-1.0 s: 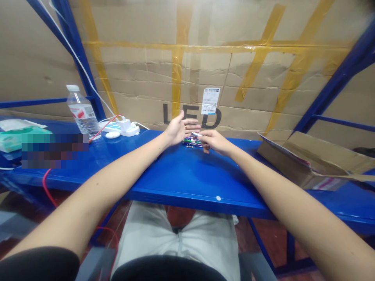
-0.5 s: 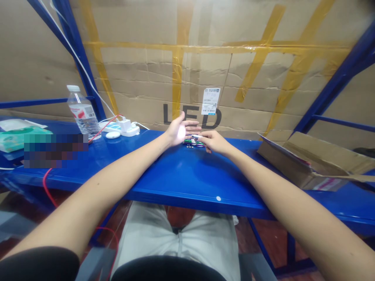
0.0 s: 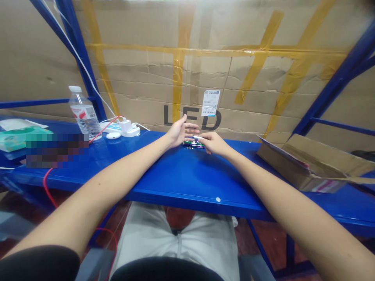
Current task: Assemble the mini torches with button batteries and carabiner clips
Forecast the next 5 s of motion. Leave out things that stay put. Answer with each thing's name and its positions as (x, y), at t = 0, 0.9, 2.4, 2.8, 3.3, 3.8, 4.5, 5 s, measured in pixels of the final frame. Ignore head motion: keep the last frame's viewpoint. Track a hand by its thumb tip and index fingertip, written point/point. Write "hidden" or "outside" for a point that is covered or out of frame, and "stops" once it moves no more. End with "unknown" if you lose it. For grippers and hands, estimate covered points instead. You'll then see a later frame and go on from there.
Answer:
silver mini torch: (198, 137) (198, 138) (200, 135) (200, 136) (197, 133) (191, 136) stops
left hand: (186, 113)/(199, 126) (186, 113)/(199, 126) (186, 113)/(200, 126) (187, 113)/(200, 127) (192, 132)/(192, 133) (186, 135)/(186, 136) (185, 136)/(191, 137) (188, 136)/(192, 138)
right hand: (197, 140)/(197, 145) (197, 139)/(191, 139) (201, 137)/(194, 135) (200, 138)/(194, 135) (197, 135)/(197, 132) (199, 135)/(195, 136) (198, 138)/(192, 139) (198, 137)/(192, 138)

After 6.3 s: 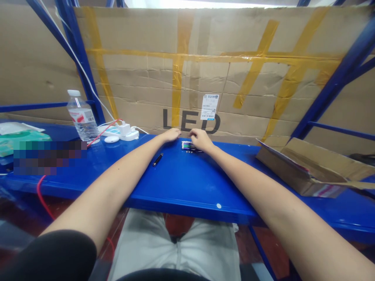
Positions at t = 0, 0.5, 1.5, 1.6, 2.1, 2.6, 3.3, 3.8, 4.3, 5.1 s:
black mini torch: (158, 160) (157, 161) (197, 162) (197, 158) (206, 145) (207, 146) (206, 147) (205, 149) (205, 148) (206, 145)
silver button battery: (192, 152) hidden hidden hidden hidden hidden (199, 147) (204, 146) hidden hidden
left hand: (180, 134)/(181, 137) (169, 130)/(169, 135) (186, 146)/(189, 149) (188, 149)/(191, 152) (189, 152)/(192, 156) (190, 156)/(194, 157) (195, 152)/(197, 151) (204, 149)/(203, 147) (206, 150)/(203, 150) (205, 146)/(207, 145)
right hand: (192, 138)/(186, 138) (163, 159)/(153, 160) (203, 162)/(198, 163) (204, 158)/(200, 159) (211, 150)/(205, 145) (209, 153)/(204, 146) (204, 147)/(203, 146) (204, 154)/(203, 153) (203, 153)/(207, 153) (207, 145)/(207, 148)

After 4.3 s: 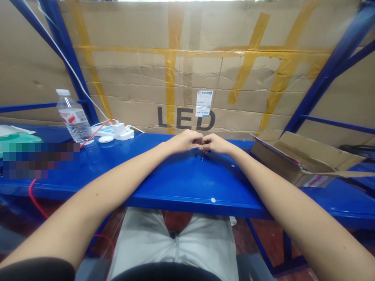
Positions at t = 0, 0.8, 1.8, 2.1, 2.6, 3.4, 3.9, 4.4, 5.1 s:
black mini torch: (201, 145) (202, 142) (197, 147) stops
silver button battery: hidden hidden hidden hidden (189, 151) (196, 144) hidden hidden hidden
left hand: (201, 147)/(199, 147) (200, 143)/(202, 141) (179, 148)/(183, 150) (183, 150)/(184, 152) (185, 152)/(187, 154) (197, 143)/(201, 144) (194, 143)/(198, 143) (177, 149)/(181, 150) (180, 152)/(184, 152)
right hand: (198, 150)/(202, 149) (202, 142)/(202, 145) (197, 147)/(196, 148) (196, 154)/(192, 152) (198, 153)/(193, 152) (197, 151)/(198, 151) stops

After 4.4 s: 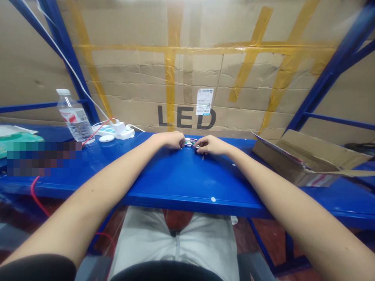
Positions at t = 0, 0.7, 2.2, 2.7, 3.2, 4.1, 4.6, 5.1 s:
black mini torch: (196, 149) (196, 147) (197, 148) (192, 135) (193, 138) (195, 136) (198, 139) (202, 138)
small torch end cap: (203, 158) (203, 158) (203, 158) (203, 158) (203, 133) (200, 135) (202, 138) (204, 139)
silver button battery: hidden (184, 149) (197, 144) hidden hidden hidden hidden hidden
left hand: (177, 148)/(182, 149) (180, 151)/(184, 151) (197, 145)/(200, 145) (192, 132)/(195, 130) (196, 135)/(198, 130) (198, 139)/(198, 139) (201, 138)/(198, 142) (203, 140)/(202, 141)
right hand: (197, 152)/(195, 150) (196, 150)/(198, 150) (196, 150)/(197, 150) (206, 157)/(201, 154) (202, 134)/(205, 133) (200, 136)/(203, 136) (203, 140)/(208, 146) (202, 141)/(208, 146)

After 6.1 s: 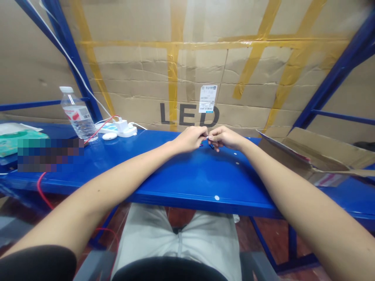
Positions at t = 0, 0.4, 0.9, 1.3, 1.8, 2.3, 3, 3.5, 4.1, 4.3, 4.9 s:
black mini torch: (204, 137) (204, 136) (203, 136) (204, 137) (205, 137) (205, 134) (203, 134) (203, 133) (200, 130) (190, 124) (191, 127)
small torch end cap: (208, 137) (207, 137) (208, 138) (207, 137) (208, 137) (209, 134) (209, 134) (209, 135) (208, 132) (194, 125) (194, 126)
left hand: (204, 137)/(206, 140) (203, 136)/(206, 137) (204, 139)/(209, 137) (204, 136)/(202, 142) (206, 139)/(205, 141) (208, 135)/(207, 137) (207, 134)/(205, 136) (207, 134)/(207, 137) (205, 132)/(205, 133) (199, 129)/(198, 129) (196, 130)/(192, 134)
right hand: (207, 140)/(212, 144) (206, 140)/(211, 144) (208, 141)/(212, 144) (205, 140)/(211, 144) (209, 140)/(213, 142) (210, 137)/(215, 140) (208, 137)/(213, 141) (208, 137)/(212, 140) (209, 132)/(211, 138) (214, 141)/(212, 141) (210, 147)/(212, 147)

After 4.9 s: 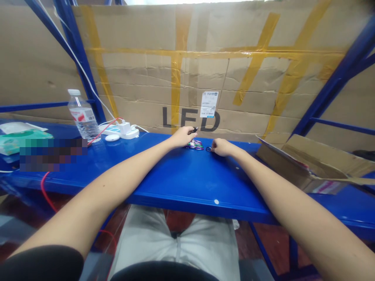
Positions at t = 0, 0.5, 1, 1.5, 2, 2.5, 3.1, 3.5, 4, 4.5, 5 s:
black mini torch: (192, 131) (192, 133) (190, 142) (191, 143) (192, 144) (192, 144) (190, 144) (190, 137) (197, 135) (200, 141) (199, 140)
black carabiner clip: (209, 149) (204, 145) (197, 150) (197, 151) (197, 151) (197, 152) (197, 151) (199, 146) (204, 144) hidden hidden
left hand: (197, 134)/(193, 138) (198, 136)/(192, 139) (190, 145)/(191, 142) (190, 148)/(192, 148) (191, 147)/(195, 147) (190, 146)/(196, 147) (187, 148)/(192, 148) (189, 140)/(192, 138) (197, 138)/(199, 134) (191, 114)/(199, 126) (177, 117)/(188, 128)
right hand: (211, 151)/(213, 151) (208, 145)/(204, 144) (203, 150)/(200, 152) (201, 150)/(196, 152) (200, 150)/(196, 152) (202, 150)/(197, 153) (203, 151)/(198, 154) (204, 144)/(203, 145) (199, 138)/(197, 140) (199, 142)/(201, 143) (197, 142)/(195, 144)

